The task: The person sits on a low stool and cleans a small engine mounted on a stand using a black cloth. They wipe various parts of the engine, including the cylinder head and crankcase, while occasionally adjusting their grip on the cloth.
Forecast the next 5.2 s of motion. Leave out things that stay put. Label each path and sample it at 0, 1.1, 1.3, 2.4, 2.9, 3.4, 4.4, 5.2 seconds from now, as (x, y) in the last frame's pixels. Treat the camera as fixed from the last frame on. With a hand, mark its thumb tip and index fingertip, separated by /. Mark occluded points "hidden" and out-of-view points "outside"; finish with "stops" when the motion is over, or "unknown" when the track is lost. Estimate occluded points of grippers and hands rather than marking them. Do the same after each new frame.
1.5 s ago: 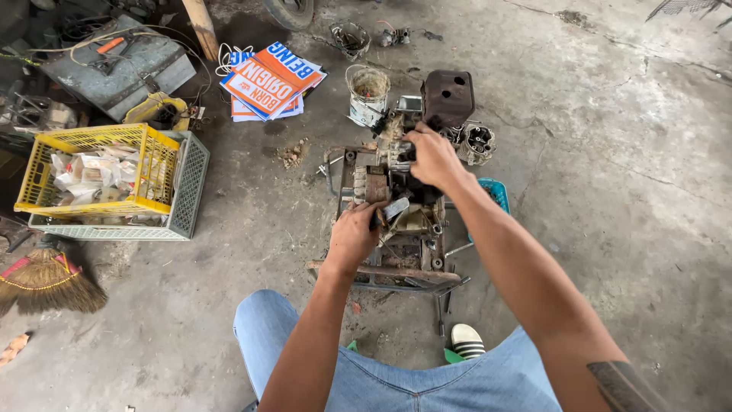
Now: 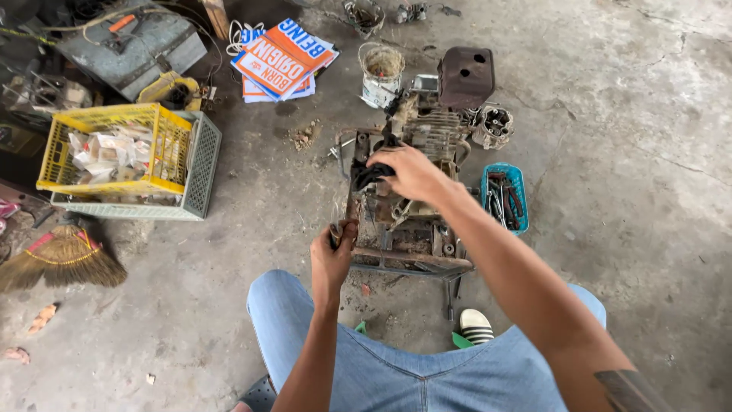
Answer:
black cloth: (373, 171) (464, 256) (463, 236) (424, 298) (527, 210) (476, 187) (443, 191) (460, 173)
scraper with black and yellow handle: (337, 232) (336, 184) (365, 223) (402, 234) (547, 166) (467, 153) (438, 163) (441, 139)
left hand: (350, 222)/(356, 230) (348, 181)/(344, 194) (397, 223)/(383, 234) (399, 201)/(435, 210) (416, 177)/(416, 168) (399, 238)/(408, 208) (420, 229)/(424, 216) (418, 230)/(425, 216)
right hand: (383, 182)/(375, 172) (478, 221)/(482, 220) (459, 209)/(470, 207) (405, 288)/(426, 235) (562, 169)/(571, 157) (463, 160)/(468, 143) (436, 168)/(436, 152) (446, 148)/(443, 131)

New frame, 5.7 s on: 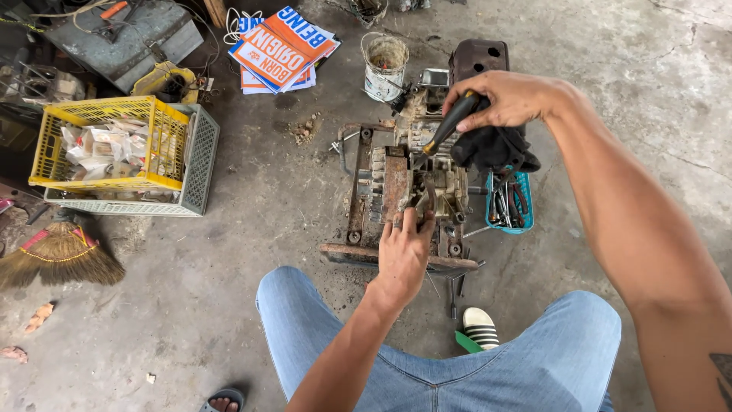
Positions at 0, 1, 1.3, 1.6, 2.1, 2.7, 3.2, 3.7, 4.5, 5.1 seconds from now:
black cloth: (494, 149) (472, 168) (470, 165) (480, 160) (459, 151) (470, 171) (464, 158) (472, 184) (438, 169) (446, 179)
scraper with black and yellow handle: (443, 132) (427, 151) (424, 157) (433, 145) (414, 151) (433, 149) (425, 145) (461, 151) (415, 119) (430, 117)
left hand: (422, 230)/(429, 215) (415, 231)/(428, 218) (414, 230)/(429, 217) (413, 225)/(427, 215) stops
right hand: (461, 129)/(444, 115) (437, 153)/(431, 141) (440, 156)/(437, 145) (448, 148)/(447, 141) (426, 149)/(418, 139) (449, 148)/(444, 141) (435, 148)/(431, 136) (469, 162)/(464, 144) (442, 159)/(425, 164) (435, 173)/(431, 163)

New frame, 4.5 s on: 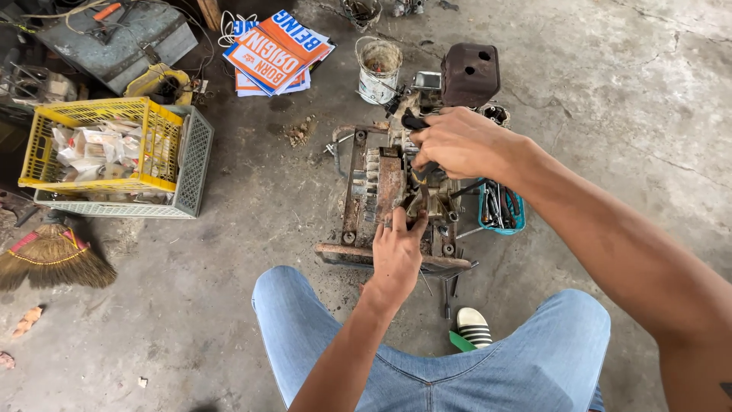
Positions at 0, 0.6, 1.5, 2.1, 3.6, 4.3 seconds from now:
black cloth: (438, 173) (446, 183) (443, 205) (418, 172) (456, 157) (458, 200)
scraper with black and yellow handle: (416, 124) (431, 122) (429, 178) (411, 239) (400, 238) (395, 239)
left hand: (409, 226)/(427, 220) (414, 226)/(428, 215) (420, 183)/(405, 169) (402, 231)/(399, 231) (392, 240)/(406, 228) (388, 241)/(400, 234)
right hand: (442, 162)/(425, 167) (436, 176)/(431, 167) (426, 206)/(420, 162) (419, 200)/(418, 155) (465, 177)/(460, 162) (458, 204)/(469, 208)

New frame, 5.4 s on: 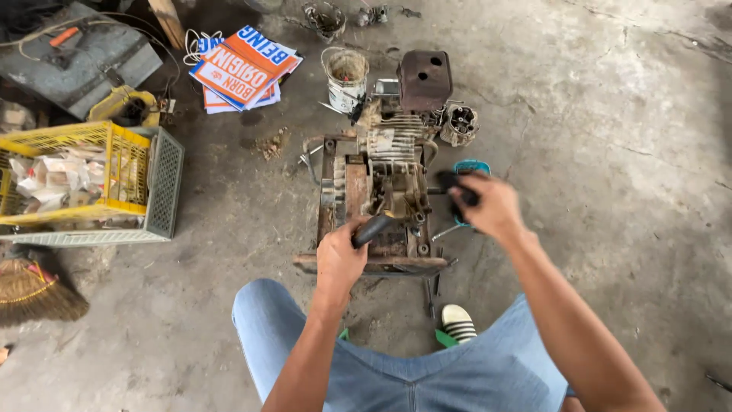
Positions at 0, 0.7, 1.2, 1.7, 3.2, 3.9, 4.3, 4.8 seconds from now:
black cloth: (457, 191) (429, 187) (419, 171) (421, 189) (361, 156) (352, 204) (363, 211) (357, 161)
scraper with black and yellow handle: (368, 231) (318, 188) (325, 200) (366, 233) (373, 248) (375, 241) (382, 242) (382, 241)
left hand: (365, 240)/(365, 222) (336, 203)/(335, 198) (340, 215)/(339, 213) (364, 247)/(361, 244) (368, 258)/(370, 242) (369, 252)/(372, 231) stops
right hand: (454, 195)/(455, 185) (420, 194)/(424, 184) (431, 186)/(418, 175) (438, 195)/(420, 194) (362, 160)/(362, 157) (367, 196)/(351, 204) (372, 210)/(370, 203) (372, 168)/(364, 158)

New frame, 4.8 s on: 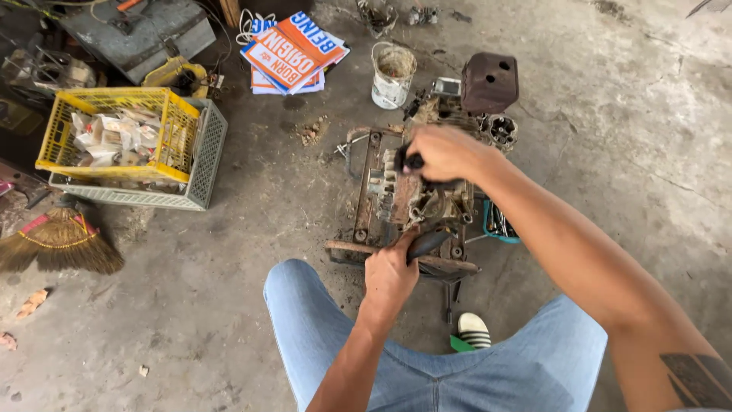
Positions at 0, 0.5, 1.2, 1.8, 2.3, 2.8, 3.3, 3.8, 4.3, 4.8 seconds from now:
black cloth: (409, 161) (422, 212) (397, 244) (380, 275) (408, 314) (379, 259) (394, 275) (407, 287) (379, 204) (404, 206)
scraper with black and yellow handle: (423, 245) (424, 249) (368, 144) (344, 254) (405, 281) (475, 270) (431, 289) (427, 259) (489, 225) (471, 220)
left hand: (411, 256)/(415, 231) (412, 263)/(417, 232) (354, 158)/(357, 143) (354, 259)/(347, 255) (373, 267)/(389, 246) (364, 255)/(349, 239) (391, 282)/(366, 248) (430, 317)/(400, 266) (380, 197)/(356, 183) (396, 226)/(421, 197)
right hand: (424, 170)/(416, 160) (440, 207)/(409, 197) (392, 238)/(404, 235) (381, 260)/(392, 253) (397, 299)/(398, 295) (483, 260)/(480, 258) (399, 310)/(413, 264) (413, 278)/(407, 273) (463, 227)/(481, 225) (457, 224)/(465, 227)

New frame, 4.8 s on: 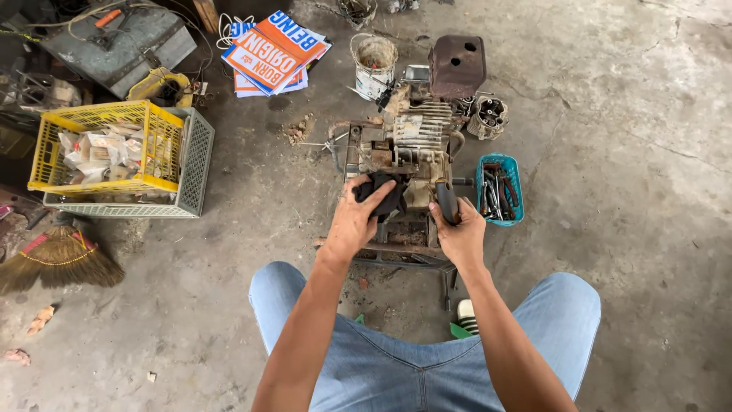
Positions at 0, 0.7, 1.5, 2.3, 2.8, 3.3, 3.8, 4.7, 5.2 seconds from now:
black cloth: (380, 193) (374, 214) (347, 225) (359, 209) (358, 205) (359, 207) (351, 209) (372, 224) (356, 179)
left hand: (375, 214)/(395, 183) (382, 223)/(385, 209) (349, 227)/(334, 213) (355, 209)/(347, 200) (357, 205)/(356, 199) (357, 206)/(346, 189) (354, 212)/(343, 193) (378, 237)/(373, 211) (354, 183)/(358, 155)

